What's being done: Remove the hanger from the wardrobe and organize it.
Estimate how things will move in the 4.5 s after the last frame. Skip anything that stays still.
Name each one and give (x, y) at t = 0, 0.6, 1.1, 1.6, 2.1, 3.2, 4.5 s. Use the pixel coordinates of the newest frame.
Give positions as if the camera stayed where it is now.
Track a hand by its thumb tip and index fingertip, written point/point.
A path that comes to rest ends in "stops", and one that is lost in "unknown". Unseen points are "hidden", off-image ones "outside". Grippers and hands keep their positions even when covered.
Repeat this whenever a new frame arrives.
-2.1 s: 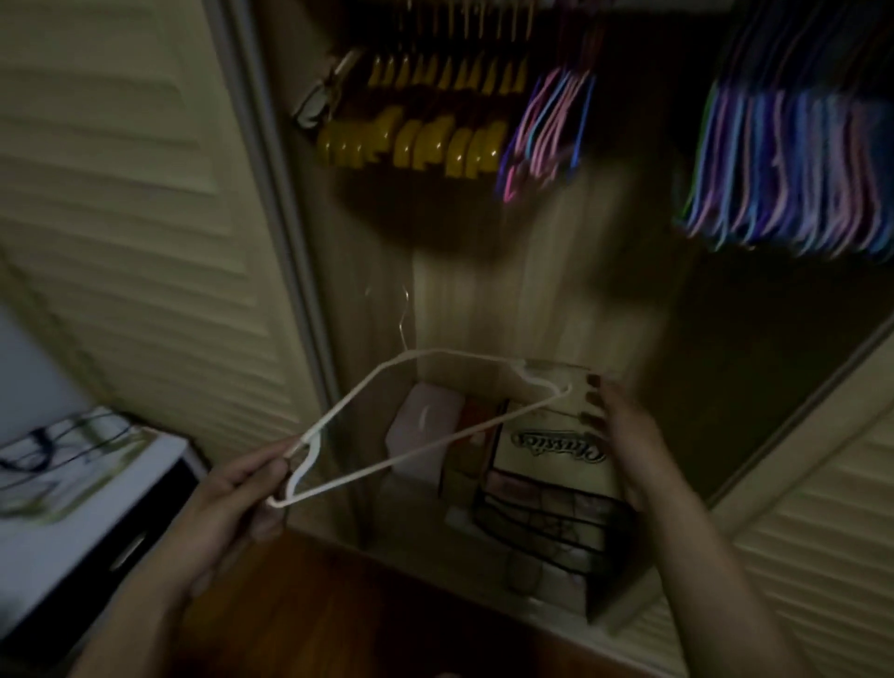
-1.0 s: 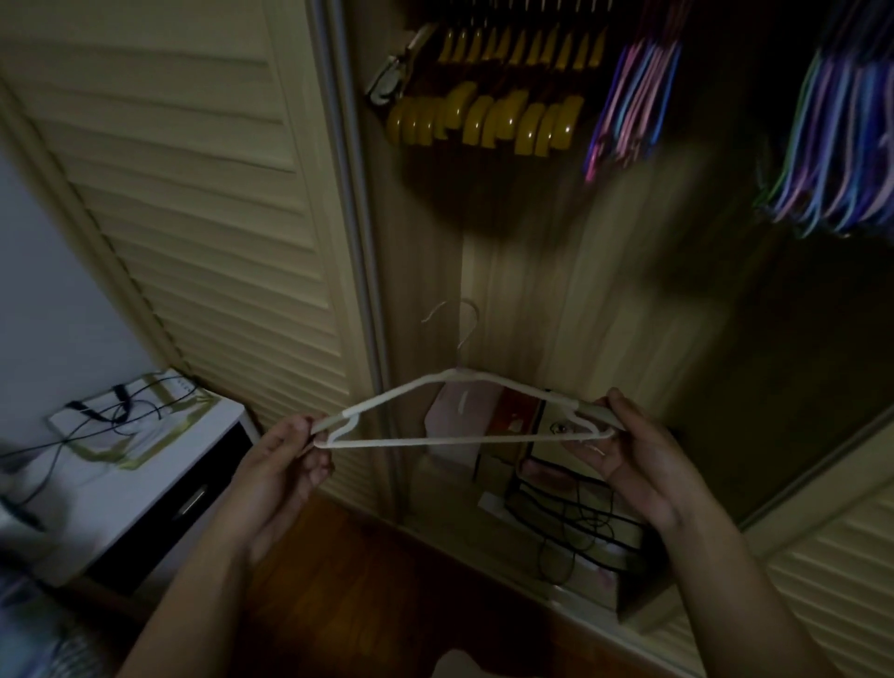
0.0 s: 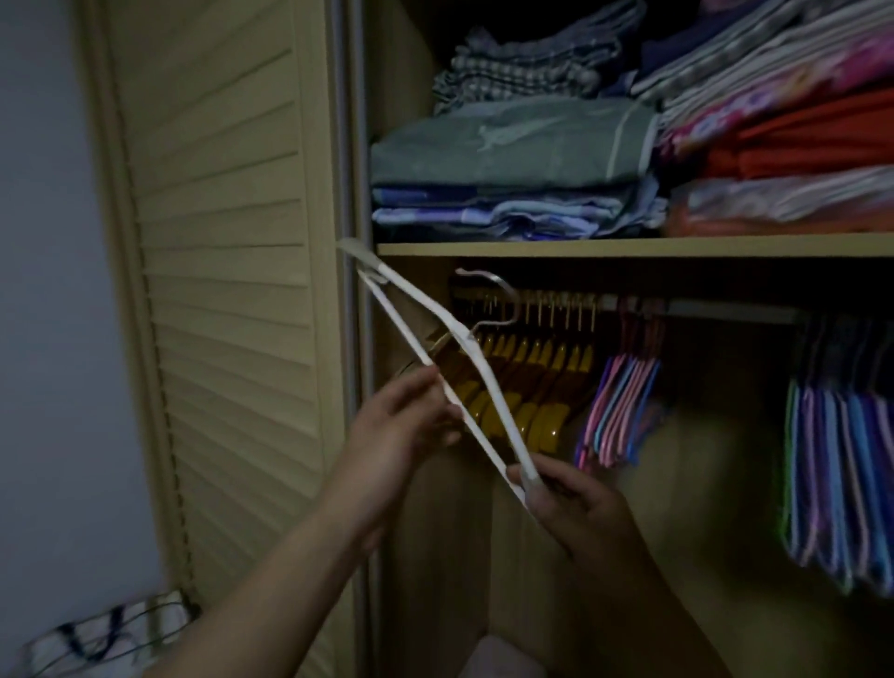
white plastic hanger: (454, 370) (401, 428) (312, 368) (304, 364) (311, 368) (352, 395) (380, 392)
bunch of yellow wooden hangers: (520, 391) (520, 391) (523, 394) (534, 392) (570, 401) (597, 413) (592, 393)
left hand: (434, 390)/(439, 365) (409, 416)/(427, 419) (316, 351)/(329, 358) (295, 343)/(312, 346) (303, 343)/(320, 346) (354, 385)/(355, 405) (381, 377)/(389, 393)
right hand: (523, 490)/(511, 464) (455, 473)/(446, 477) (411, 423)/(398, 391) (437, 407)/(426, 383) (464, 413)/(456, 393) (487, 438)/(476, 399) (509, 387)/(490, 348)

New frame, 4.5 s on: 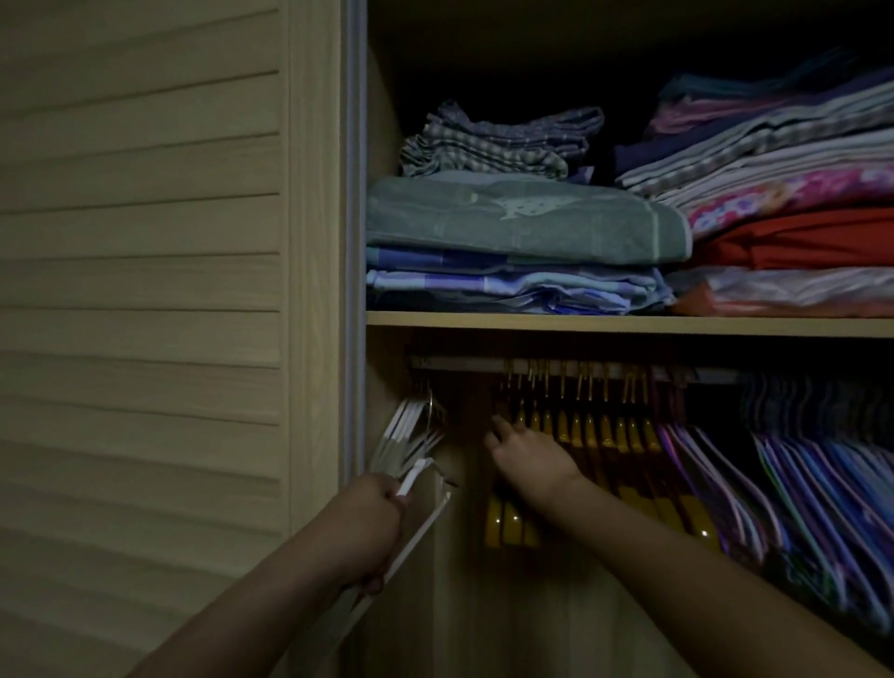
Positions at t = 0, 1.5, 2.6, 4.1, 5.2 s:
white plastic hanger: (405, 506) (453, 445) (456, 464) hidden (459, 460)
bunch of yellow wooden hangers: (594, 464) (589, 457) (559, 476) (597, 484) (564, 479)
wooden clip hanger: hidden (503, 434) (495, 428) hidden (484, 445)
left hand: (406, 485)/(417, 506) (454, 406)/(460, 411) (450, 515)/(450, 490) (526, 455)/(543, 443) (638, 535)/(660, 536)
right hand: (516, 469)/(486, 425) (512, 442)/(502, 418) (500, 376)/(490, 395) (737, 477)/(739, 468) (729, 448)/(712, 485)

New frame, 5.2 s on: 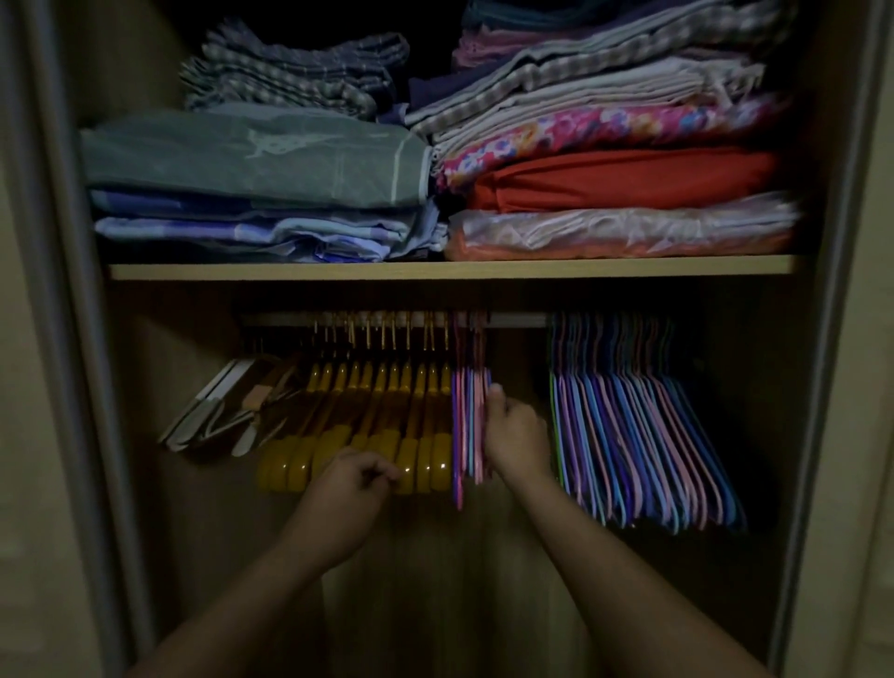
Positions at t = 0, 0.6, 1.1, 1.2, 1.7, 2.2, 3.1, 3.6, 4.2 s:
blue wire hanger: (490, 405) (503, 413) (528, 382) (530, 401) outside outside outside (560, 530) (534, 398)
left hand: (389, 473)/(405, 473) (401, 473)/(416, 477) (377, 499)/(397, 498) (378, 537)/(399, 536) outside outside outside (446, 616)/(458, 614) (348, 459)/(363, 457)
right hand: (495, 388)/(482, 422) (505, 413)/(509, 402) (530, 356)/(521, 348) (535, 369)/(521, 366) (535, 656)/(514, 660) outside outside (599, 598)/(605, 650) (539, 418)/(538, 446)

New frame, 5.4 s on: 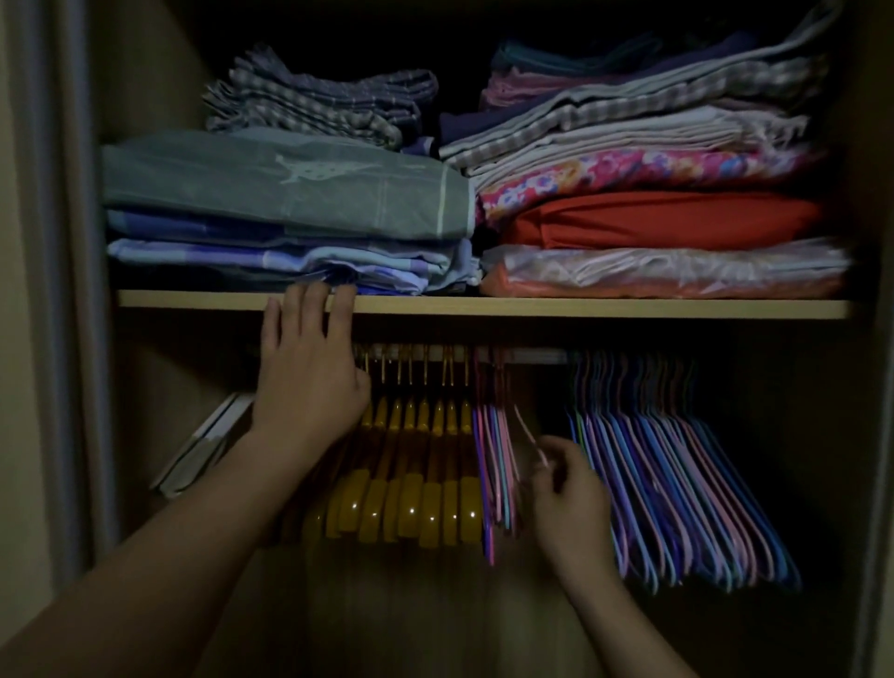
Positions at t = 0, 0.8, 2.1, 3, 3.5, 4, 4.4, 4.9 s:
pink wire hanger: (532, 440) (571, 589) outside (592, 651) (543, 625) (593, 504) (571, 424) (580, 429)
left hand: (356, 369)/(342, 286) (364, 365)/(347, 286) (401, 563)/(476, 648) (465, 501)/(481, 597) (541, 425)/(584, 456) (553, 387)/(559, 398) (393, 374)/(377, 279) (383, 374)/(371, 288)
right hand: (538, 467)/(537, 434) (653, 469)/(628, 459) (727, 557)/(689, 564) (724, 441)/(688, 466) (581, 664)/(577, 585) (641, 622)/(618, 652) (585, 439)/(581, 475) (588, 464)/(590, 440)

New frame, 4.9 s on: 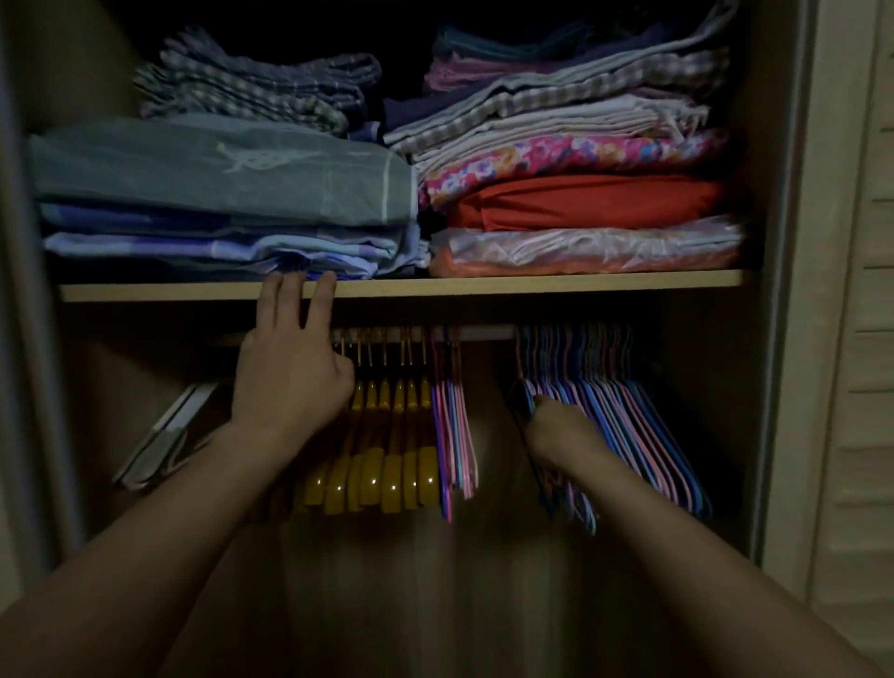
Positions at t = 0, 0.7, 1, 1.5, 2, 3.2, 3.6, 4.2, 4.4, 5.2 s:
pink wire hanger: (532, 398) (528, 433) (528, 433) (528, 433) (528, 433) (528, 433) (528, 433) (528, 433) (528, 433) hidden
pink wire hanger: (468, 436) (465, 430) (471, 436) (497, 394) (514, 614) outside outside (543, 647) (530, 590) (512, 400)
left hand: (338, 355)/(321, 274) (335, 346)/(322, 271) (331, 339)/(319, 271) (331, 345)/(320, 275) (333, 407)/(322, 355) outside (419, 619)/(452, 649) (527, 546)/(536, 531) (502, 526)/(495, 494) (318, 358)/(311, 279)
right hand: (534, 427)/(537, 406) (472, 443)/(475, 452) (472, 448)/(470, 440) (499, 365)/(491, 367) (563, 571)/(551, 580) outside outside/(544, 651) outside outside (512, 429)/(521, 404)

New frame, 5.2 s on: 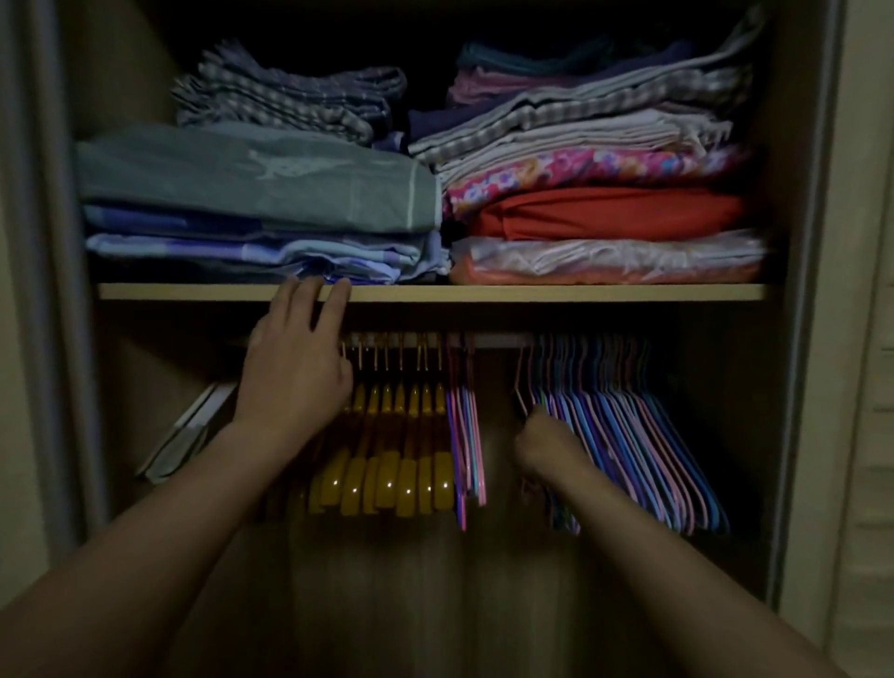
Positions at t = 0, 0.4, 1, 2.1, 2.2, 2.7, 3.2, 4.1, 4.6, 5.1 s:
pink wire hanger: (525, 408) (539, 409) (540, 435) stops
pink wire hanger: (478, 447) (478, 447) (476, 438) (502, 406) (505, 412) (512, 633) outside outside outside outside
right hand: (527, 436)/(536, 412) (546, 438)/(545, 426) (473, 441)/(470, 443) (506, 375)/(497, 376) (512, 391)/(501, 394) (552, 589)/(542, 600) outside outside outside outside

